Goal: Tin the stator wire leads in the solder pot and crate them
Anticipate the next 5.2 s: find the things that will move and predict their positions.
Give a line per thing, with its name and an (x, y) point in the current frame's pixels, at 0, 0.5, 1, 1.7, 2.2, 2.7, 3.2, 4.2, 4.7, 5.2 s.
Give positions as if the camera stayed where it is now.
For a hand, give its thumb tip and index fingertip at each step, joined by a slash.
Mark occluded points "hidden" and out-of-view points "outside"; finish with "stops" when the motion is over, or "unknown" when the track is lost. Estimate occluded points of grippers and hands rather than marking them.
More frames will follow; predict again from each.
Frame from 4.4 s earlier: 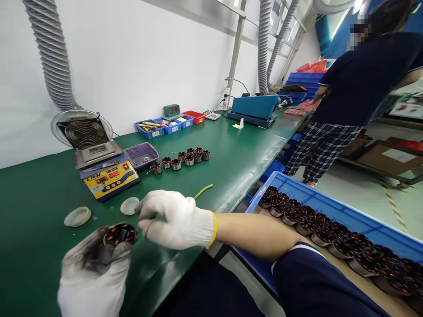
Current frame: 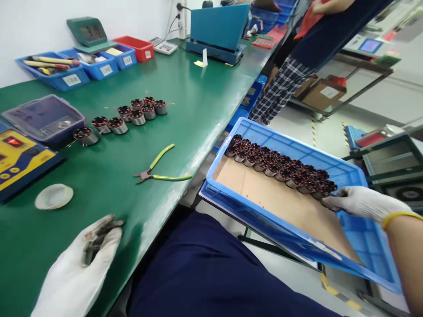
copper-wound stator with wire leads: (86, 137) (86, 137) (86, 137) (88, 139) (95, 187) (78, 201) (71, 205) (91, 211) (84, 231) (100, 219)

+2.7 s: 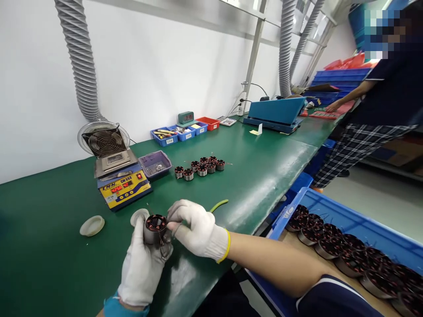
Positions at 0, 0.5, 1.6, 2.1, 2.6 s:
copper-wound stator with wire leads: (155, 230) (150, 231) (168, 245) (161, 261) (169, 256)
left hand: (144, 221)/(144, 209) (141, 216)/(146, 210) (152, 220)/(158, 230) (155, 228)/(163, 232) (163, 236)/(167, 228)
right hand: (168, 223)/(173, 226) (164, 226)/(168, 228) (145, 243)/(161, 238) (145, 253)/(159, 241) (162, 245)/(169, 239)

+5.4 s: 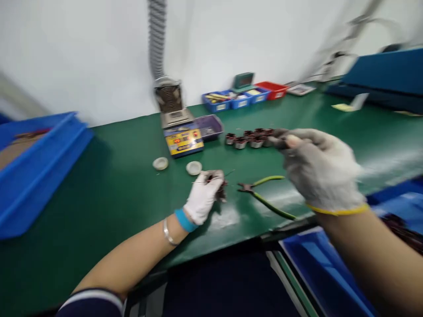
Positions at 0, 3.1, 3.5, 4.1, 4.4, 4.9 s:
copper-wound stator with wire leads: (217, 186) (218, 190) (217, 185) (231, 179) (226, 177) (205, 164)
left hand: (229, 175)/(219, 176) (213, 163)/(229, 176) (218, 173)/(220, 173) (223, 177)/(217, 164) (204, 166)/(206, 175) (241, 237)/(241, 216)

